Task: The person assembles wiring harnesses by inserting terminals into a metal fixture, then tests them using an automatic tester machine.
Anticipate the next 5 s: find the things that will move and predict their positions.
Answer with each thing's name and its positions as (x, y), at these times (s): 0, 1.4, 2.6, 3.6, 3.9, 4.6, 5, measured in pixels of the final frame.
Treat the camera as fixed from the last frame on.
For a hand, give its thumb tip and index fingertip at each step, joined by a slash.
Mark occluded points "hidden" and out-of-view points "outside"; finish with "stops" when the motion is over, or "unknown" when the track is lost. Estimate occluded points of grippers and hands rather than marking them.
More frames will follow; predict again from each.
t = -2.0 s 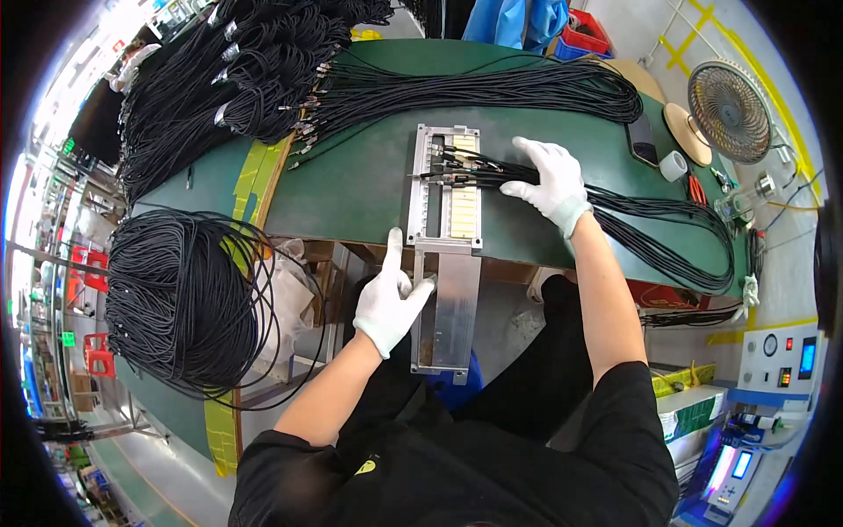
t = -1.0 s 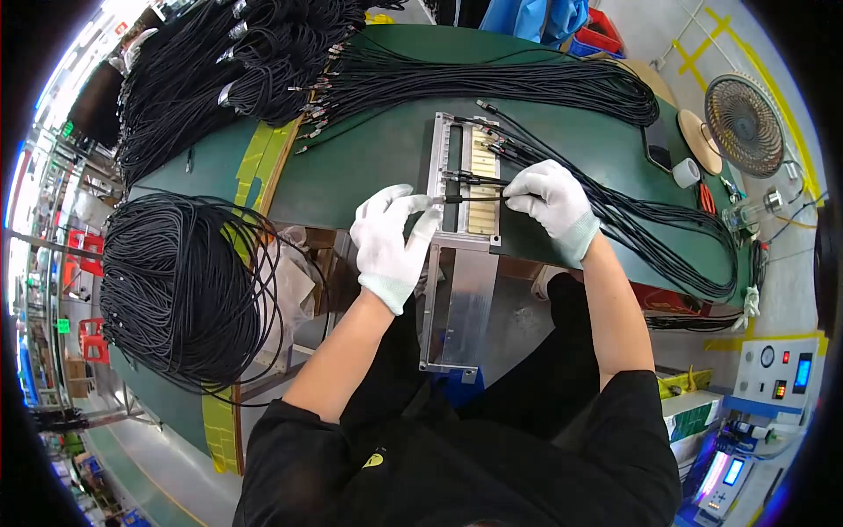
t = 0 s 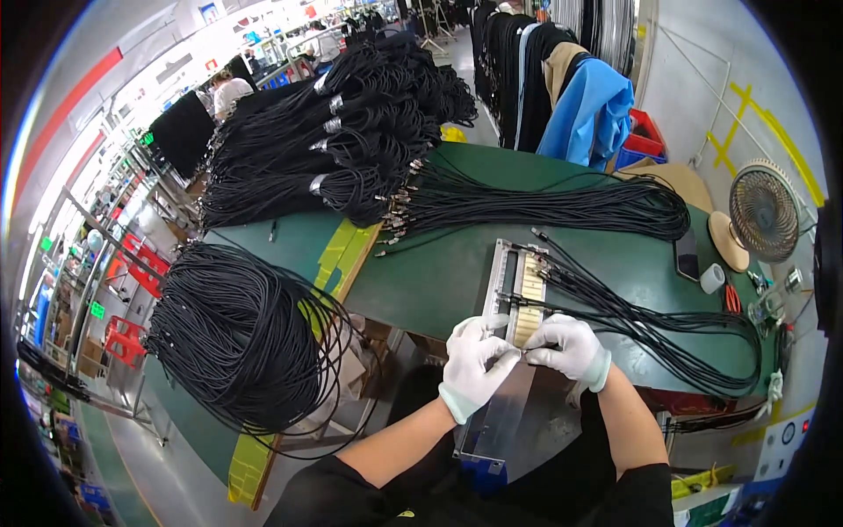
left hand: (513, 356)/(510, 349) (470, 336)/(473, 320) (509, 336)/(499, 318) (502, 339)/(497, 338) (471, 321)/(475, 311) (517, 351)/(507, 345) (500, 352)/(498, 329)
right hand: (528, 360)/(530, 349) (554, 337)/(558, 335) (557, 327)/(560, 323) (519, 352)/(525, 341) (550, 335)/(547, 329) (546, 350)/(545, 342) (543, 344)/(541, 333)

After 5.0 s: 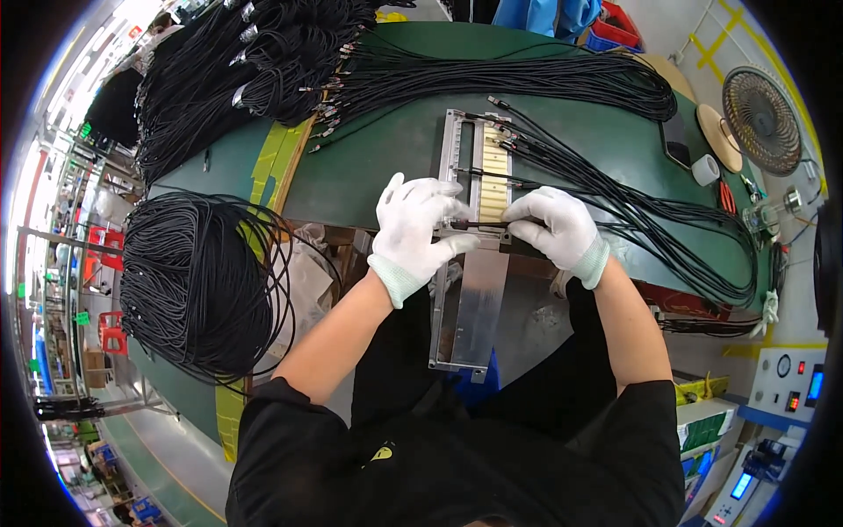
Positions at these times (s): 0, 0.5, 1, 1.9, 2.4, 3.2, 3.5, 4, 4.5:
left hand: (465, 240)/(459, 213) (443, 218)/(436, 215) (428, 215)/(435, 201) (479, 214)/(473, 197) (448, 203)/(439, 203) (443, 209)/(449, 190) (493, 242)/(495, 211) (466, 198)/(458, 193) (487, 215)/(475, 215)
right hand: (515, 228)/(512, 215) (513, 225)/(513, 215) (518, 213)/(520, 207) (517, 205)/(519, 194) (525, 205)/(530, 197) (519, 205)/(522, 203) (518, 201)/(524, 190) (523, 198)/(526, 187) (502, 221)/(507, 210)

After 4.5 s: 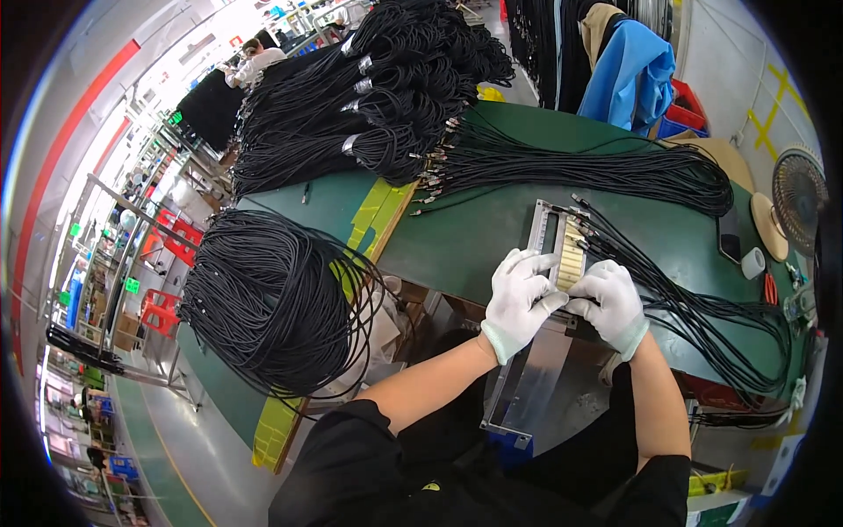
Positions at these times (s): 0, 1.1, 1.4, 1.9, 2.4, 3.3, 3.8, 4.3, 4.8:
left hand: (559, 300)/(549, 298) (517, 267)/(524, 261) (523, 270)/(533, 260) (553, 307)/(563, 284) (551, 265)/(548, 257) (539, 260)/(546, 250) (560, 287)/(568, 270) (568, 298)/(576, 280) (561, 282)/(558, 275)
right hand: (570, 307)/(576, 298) (588, 283)/(590, 279) (583, 274)/(584, 270) (601, 269)/(607, 260) (597, 281)/(604, 272) (597, 285)/(602, 282) (592, 286)/(595, 281) (620, 260)/(621, 261) (576, 293)/(586, 281)

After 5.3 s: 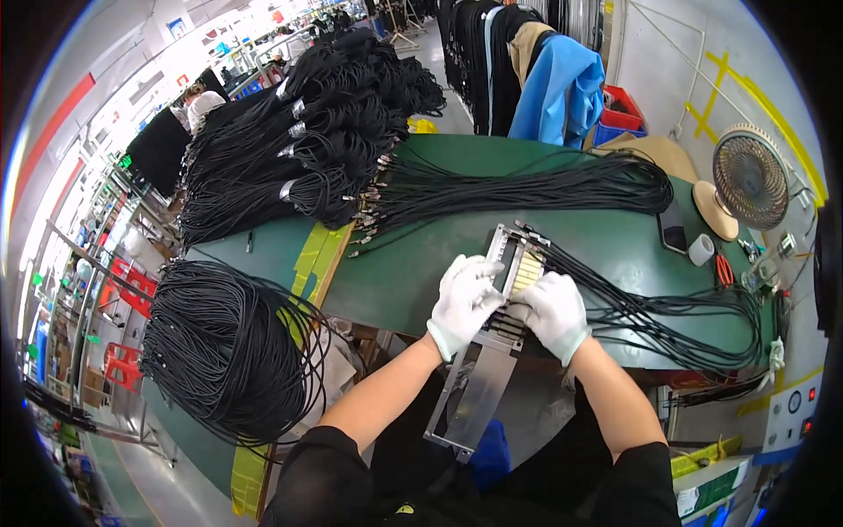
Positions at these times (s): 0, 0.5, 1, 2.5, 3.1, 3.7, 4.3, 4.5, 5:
left hand: (497, 299)/(495, 289) (482, 280)/(480, 275) (482, 280)/(485, 273) (477, 274)/(477, 267) (485, 274)/(490, 264) (511, 305)/(516, 284) (509, 287)/(504, 279) (509, 285)/(506, 266) (484, 270)/(483, 263)
right hand: (512, 314)/(521, 304) (539, 295)/(541, 290) (538, 295)/(540, 294) (541, 290)/(544, 285) (546, 286)/(548, 284) (553, 275)/(555, 272) (528, 294)/(530, 282) (524, 295)/(527, 284) (544, 286)/(548, 284)

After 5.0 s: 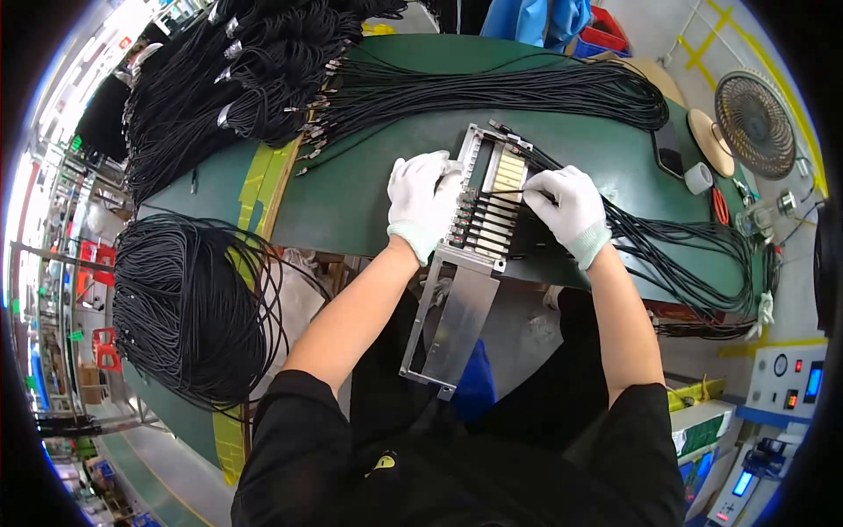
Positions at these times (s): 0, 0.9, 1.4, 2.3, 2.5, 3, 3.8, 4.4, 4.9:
metal slotted fixture with hinged lid: (473, 250) (472, 251) (475, 269) stops
left hand: (455, 177)/(454, 170) (489, 215)/(495, 188) (476, 193)/(474, 184) (462, 179)/(461, 169) (460, 178)/(460, 173) (462, 183)/(463, 170) (468, 190)/(467, 179) (457, 180)/(454, 165) (457, 182)/(459, 171)
right hand: (528, 196)/(532, 194) (530, 183)/(538, 175) (550, 178)/(555, 175) (543, 191)/(544, 189) (543, 195)/(543, 193) (538, 197)/(538, 196) (530, 191)/(538, 184) (535, 194)/(537, 190) (539, 194)/(540, 193)

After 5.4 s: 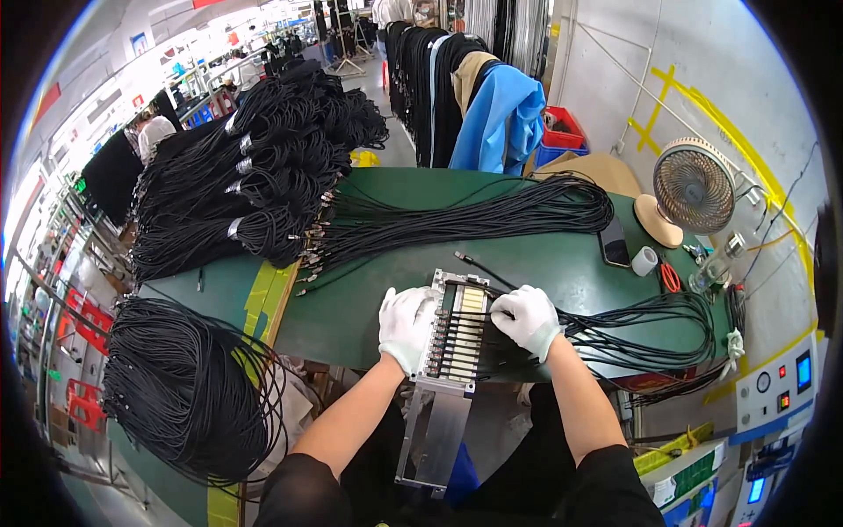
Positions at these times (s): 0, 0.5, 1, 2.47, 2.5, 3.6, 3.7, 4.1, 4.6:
left hand: (432, 305)/(431, 296) (430, 303)/(431, 295) (466, 336)/(471, 308) (445, 313)/(441, 308) (443, 311)/(439, 306) (439, 303)/(440, 291) (446, 306)/(449, 291) (429, 310)/(429, 290) (463, 325)/(468, 303)
right hand: (495, 315)/(496, 314) (498, 310)/(499, 310) (493, 320)/(497, 319) (464, 329)/(465, 315) (465, 327)/(468, 315) (495, 301)/(497, 298) (494, 301)/(497, 298) (492, 298)/(497, 299) (490, 305)/(497, 300)

